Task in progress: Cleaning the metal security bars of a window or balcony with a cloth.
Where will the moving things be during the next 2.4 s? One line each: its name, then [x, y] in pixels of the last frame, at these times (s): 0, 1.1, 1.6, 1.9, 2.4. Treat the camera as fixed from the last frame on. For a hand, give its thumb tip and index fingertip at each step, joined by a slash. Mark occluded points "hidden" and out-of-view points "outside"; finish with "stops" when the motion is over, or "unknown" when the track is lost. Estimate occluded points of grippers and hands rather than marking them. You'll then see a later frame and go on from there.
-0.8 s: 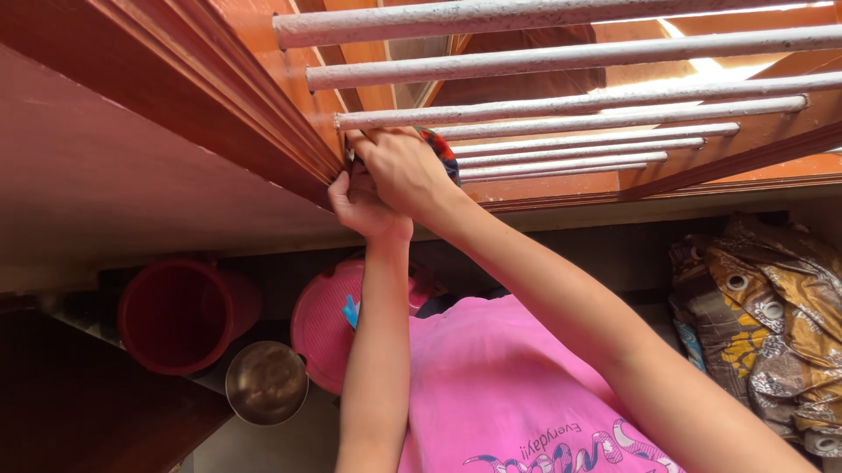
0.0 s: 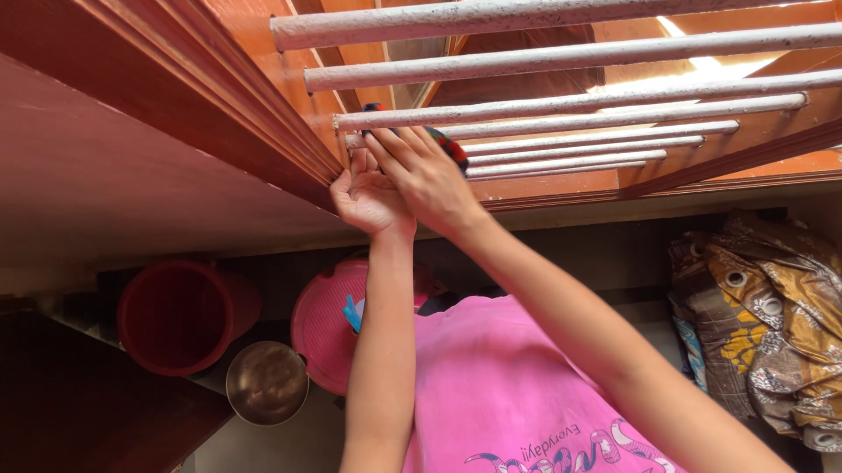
red and dark patterned cloth: [445, 147] [493, 142] [533, 139] [569, 139] [656, 134]
left hand: [343, 172]/[362, 136] [375, 133]/[386, 120] [378, 130]/[385, 116] [444, 123]/[452, 116] [515, 136]/[527, 135]
right hand: [392, 171]/[373, 135] [413, 141]/[420, 126] [470, 135]/[467, 117] [492, 120]/[497, 118] [593, 118]/[596, 106]

